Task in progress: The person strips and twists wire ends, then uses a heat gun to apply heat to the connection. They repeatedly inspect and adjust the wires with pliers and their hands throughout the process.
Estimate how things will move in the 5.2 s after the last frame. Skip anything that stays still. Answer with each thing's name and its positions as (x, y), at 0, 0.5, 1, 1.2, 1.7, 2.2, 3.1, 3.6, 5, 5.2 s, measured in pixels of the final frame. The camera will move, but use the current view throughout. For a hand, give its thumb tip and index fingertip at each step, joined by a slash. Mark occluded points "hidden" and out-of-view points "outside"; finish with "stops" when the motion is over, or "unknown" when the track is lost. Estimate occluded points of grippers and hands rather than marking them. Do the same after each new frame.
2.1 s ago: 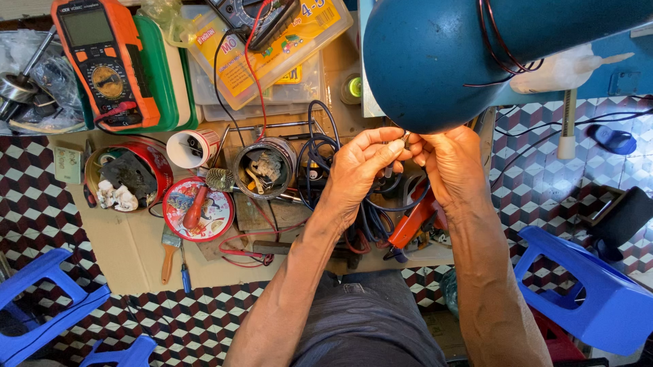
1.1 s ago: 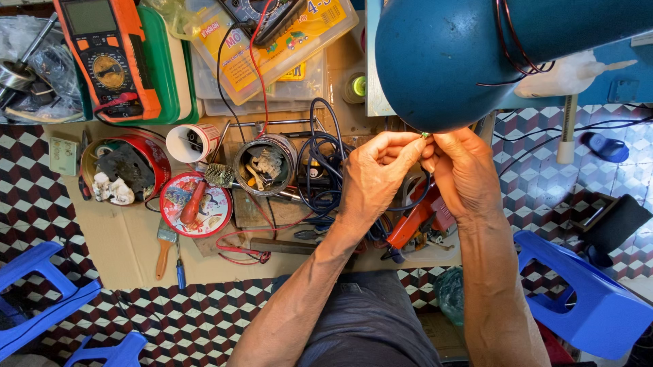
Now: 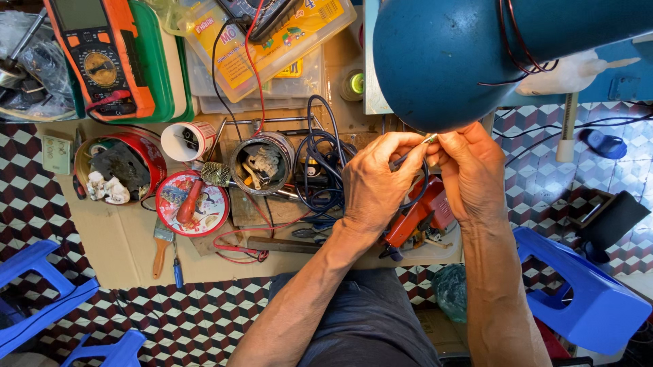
dark cable with metal audio plug: (424, 143) (425, 141) (424, 140) (425, 140) (425, 139) (421, 140) (409, 140) (404, 139) stops
left hand: (426, 149)/(418, 141) (422, 148)/(421, 134) (419, 146)/(419, 135) (418, 145)/(419, 134) (418, 145)/(420, 136) (412, 143)/(421, 139) (401, 141)/(416, 142) (394, 141)/(410, 140) (395, 130)/(396, 123) (396, 129)/(397, 121)
right hand: (446, 128)/(438, 119) (443, 136)/(430, 127) (440, 133)/(430, 130) (440, 133)/(428, 126) (443, 125)/(432, 122) (443, 126)/(432, 126) (429, 126)/(422, 130) (422, 123)/(415, 126) (426, 107)/(419, 109) (427, 107)/(419, 108)

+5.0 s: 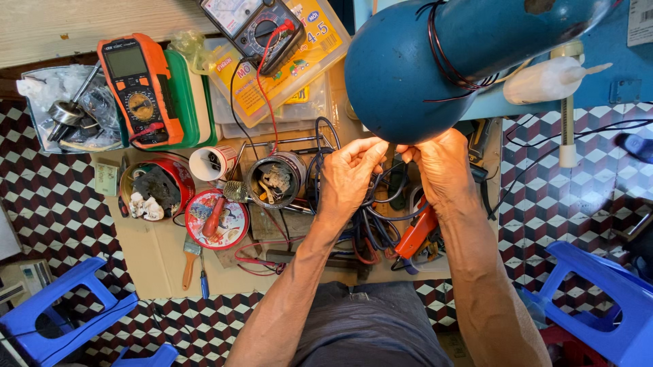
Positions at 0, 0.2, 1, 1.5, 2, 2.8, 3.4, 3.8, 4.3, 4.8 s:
dark cable with metal audio plug: (391, 153) (391, 153) (392, 152) (401, 148) (395, 139) (359, 115) (355, 115) (351, 115) (388, 118) (393, 112)
left hand: (382, 148)/(385, 141) (383, 146)/(386, 140) (387, 147)/(387, 141) (397, 142)/(392, 135) (392, 149)/(386, 140) (347, 118)/(346, 111) (342, 122)/(344, 114) (331, 127)/(332, 120) (388, 131)/(383, 115) (393, 124)/(382, 102)
right hand: (410, 125)/(405, 128) (411, 126)/(404, 127) (410, 129)/(405, 131) (418, 124)/(412, 125) (408, 126)/(400, 128) (399, 133)/(379, 125) (381, 132)/(371, 134) (371, 133)/(364, 134) (405, 117)/(396, 117) (409, 116)/(400, 114)

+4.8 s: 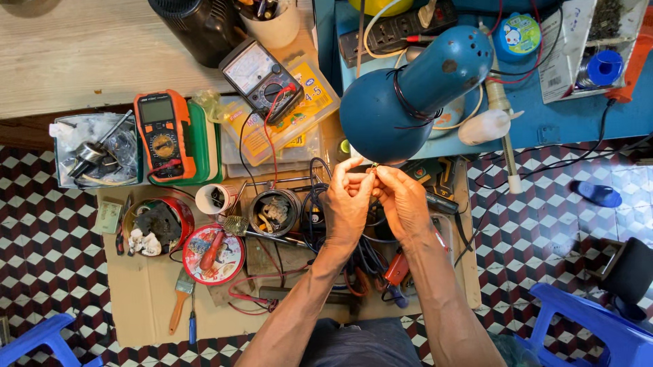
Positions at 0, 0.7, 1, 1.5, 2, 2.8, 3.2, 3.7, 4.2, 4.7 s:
dark cable with metal audio plug: (372, 168) (371, 171) (373, 172) (372, 170) (326, 168) (345, 167) (360, 163) (361, 166) (397, 190) (394, 189)
orange-handled needle-nose pliers: hidden hidden hidden hidden hidden (413, 263) (439, 267) (408, 199) (423, 181) (423, 180)
left hand: (372, 176)/(363, 160) (372, 176)/(362, 159) (373, 178)/(365, 164) (370, 179)/(366, 167) (349, 176)/(344, 167) (346, 178)/(350, 171) (356, 173)/(365, 169) (350, 172)/(363, 168) (387, 197)/(387, 193) (385, 195)/(385, 194)
right hand: (385, 172)/(378, 171) (384, 172)/(375, 170) (383, 171)/(375, 173) (385, 174)/(378, 174) (433, 189)/(426, 189) (405, 269)/(420, 259) (428, 271)/(432, 275) (404, 207)/(397, 209) (413, 183)/(411, 185) (409, 180)/(409, 179)

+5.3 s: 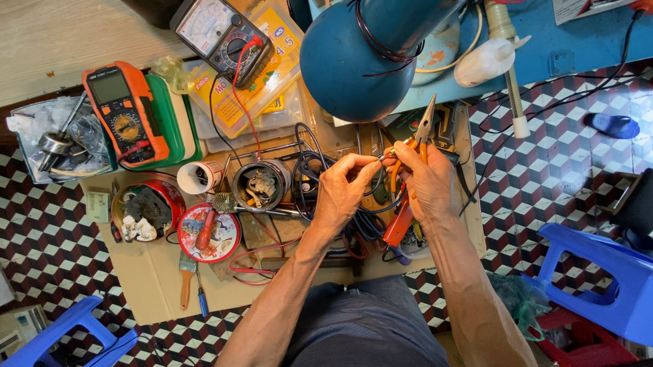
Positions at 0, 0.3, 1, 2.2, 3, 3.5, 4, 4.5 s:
dark cable with metal audio plug: (385, 157) (383, 155) (366, 140) (357, 141) (360, 139) stops
orange-handled needle-nose pliers: (419, 143) (418, 140) (409, 162) (387, 173) stops
left hand: (376, 166)/(376, 164) (374, 165)/(375, 161) (360, 156)/(362, 143) (348, 151)/(361, 148) stops
right hand: (401, 146)/(401, 143) (400, 145)/(401, 143) (398, 171)/(394, 169) (384, 184)/(385, 182) (384, 186)/(384, 172) (383, 186)/(383, 169) (386, 187)/(383, 166) (385, 187)/(379, 164)

